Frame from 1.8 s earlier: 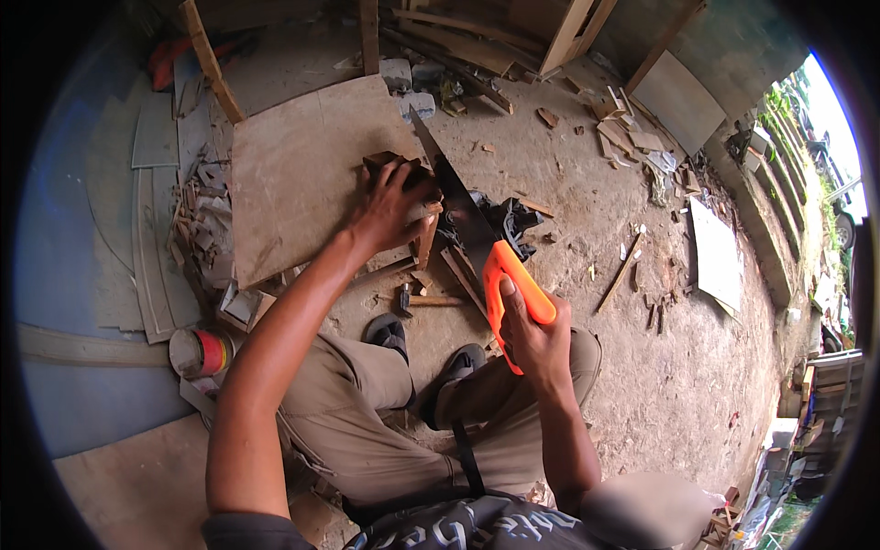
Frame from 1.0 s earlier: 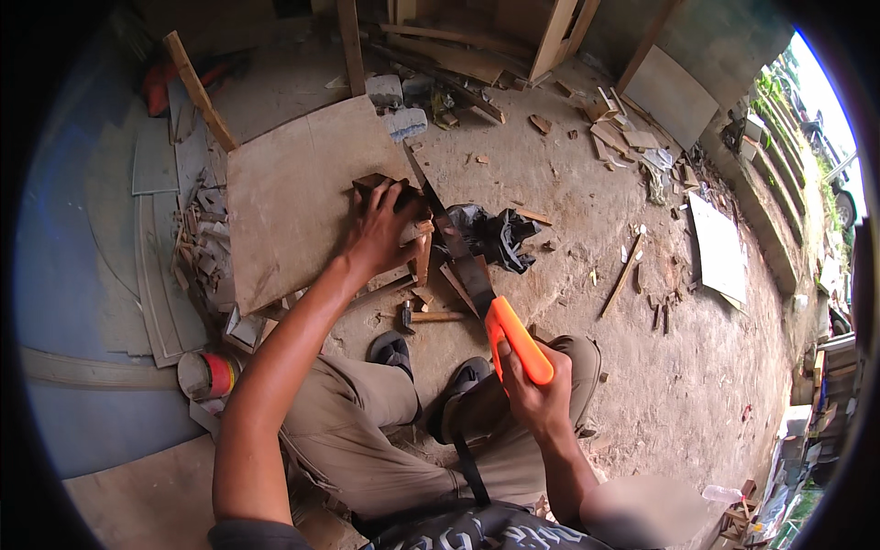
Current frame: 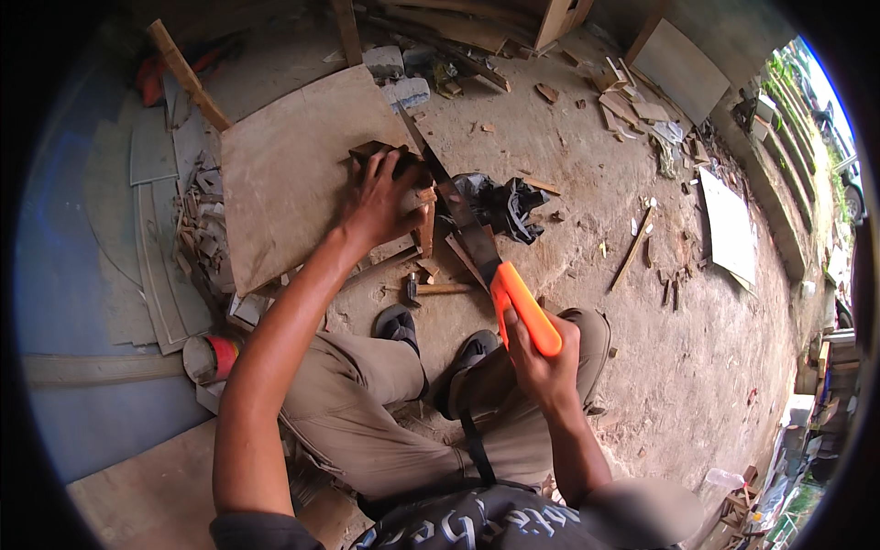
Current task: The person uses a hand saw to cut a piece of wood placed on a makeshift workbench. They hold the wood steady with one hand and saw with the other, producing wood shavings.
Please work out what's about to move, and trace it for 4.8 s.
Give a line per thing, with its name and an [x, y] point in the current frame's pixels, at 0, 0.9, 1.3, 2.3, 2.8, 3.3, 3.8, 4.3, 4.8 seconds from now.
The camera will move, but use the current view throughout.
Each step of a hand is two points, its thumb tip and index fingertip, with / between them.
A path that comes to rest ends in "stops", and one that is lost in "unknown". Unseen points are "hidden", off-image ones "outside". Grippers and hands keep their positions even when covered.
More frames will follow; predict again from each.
hand saw with orange handle: [476, 239] [459, 210] [460, 195] [498, 259] [471, 230] [444, 153] [452, 177] [495, 267] [493, 276]
dark wooden block: [392, 159] [389, 159] [395, 157] [398, 156] [391, 160] [399, 152] [399, 156] [404, 156] [409, 152]
right hand: [505, 303]/[509, 323] [490, 279]/[494, 287] [494, 255]/[493, 259] [535, 345]/[532, 349] [502, 301]/[500, 313] [465, 197]/[465, 213] [480, 223]/[475, 238] [531, 350]/[525, 355] [512, 375]/[512, 365]

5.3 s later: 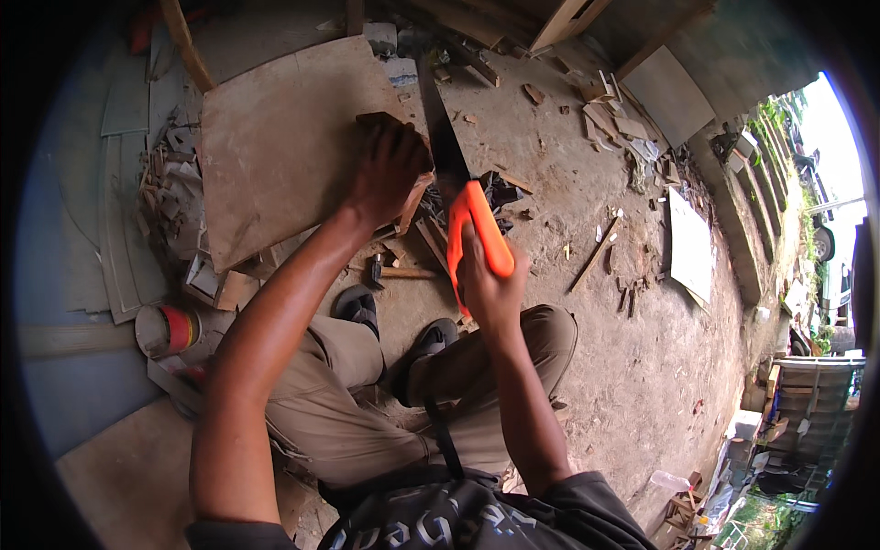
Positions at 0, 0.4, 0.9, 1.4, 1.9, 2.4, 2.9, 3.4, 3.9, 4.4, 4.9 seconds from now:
hand saw with orange handle: [452, 179] [479, 233] [530, 233] [507, 279] [490, 275] [481, 267] [491, 269] [489, 290] [470, 153] [477, 241] [465, 173]
dark wooden block: [393, 132] [403, 123] [416, 131] [405, 137] [421, 139] [424, 140] [433, 145] [435, 147] [429, 141] [430, 147] [423, 145]
left hand: [417, 182]/[421, 145] [427, 175]/[434, 135] [414, 127]/[404, 112] [406, 97]/[392, 109] [422, 101]/[409, 117] [428, 97]/[414, 116] [429, 96]/[415, 114] [434, 94]/[419, 111] [429, 96]/[415, 117] stops
right hand: [471, 241]/[466, 243] [501, 306]/[493, 327] [518, 343]/[515, 343] [502, 384]/[501, 381] [493, 375]/[493, 375] [486, 372]/[487, 367] [498, 367]/[496, 368] [499, 395]/[496, 389] [476, 212]/[472, 200] [475, 337]/[484, 334] [471, 262]/[478, 264]

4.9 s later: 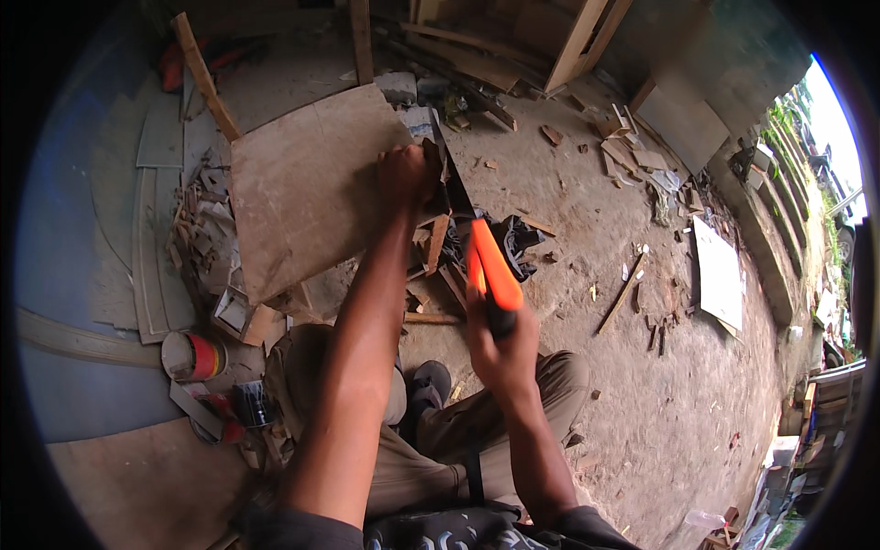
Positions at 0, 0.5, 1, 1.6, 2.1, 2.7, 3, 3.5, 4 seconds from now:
hand saw with orange handle: [463, 213] [466, 187] [469, 195] [467, 197] [480, 272] [484, 287] [465, 186] [466, 183] [475, 228]
right hand: [472, 299]/[481, 301] [471, 251]/[476, 256] [479, 271]/[483, 275] [482, 277]/[482, 269] [487, 358]/[488, 344] [486, 374]/[488, 371] [474, 260]/[476, 272] [475, 262]/[481, 275] [486, 311]/[485, 312]

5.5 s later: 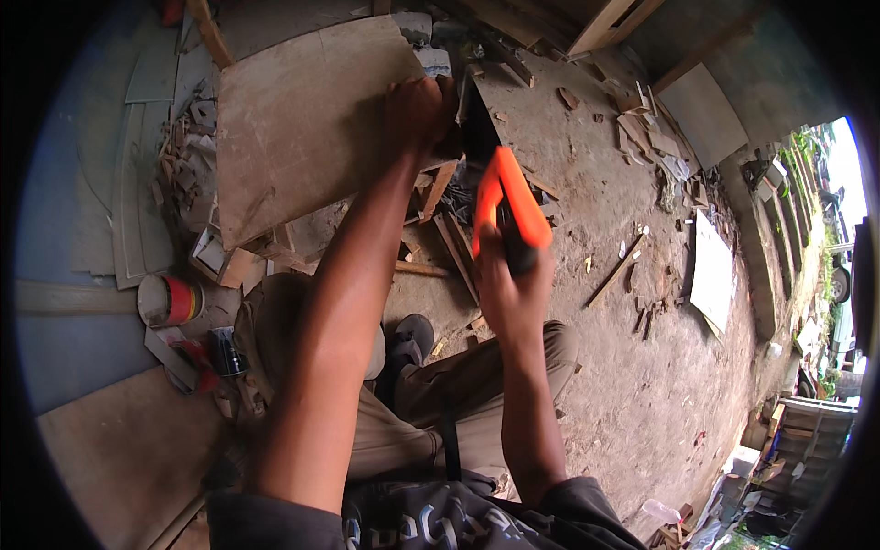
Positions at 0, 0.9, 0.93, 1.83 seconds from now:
hand saw with orange handle: [483, 147] [533, 207] [540, 210] [511, 252]
dark wooden block: [448, 137] [445, 135] [448, 136] [432, 112]
left hand: [446, 80]/[434, 99] [442, 81]/[432, 95] [440, 81]/[432, 97] [441, 95]/[423, 79]
right hand: [490, 235]/[487, 226] [530, 281]/[525, 276] [529, 290]/[523, 289] [496, 355]/[493, 356]

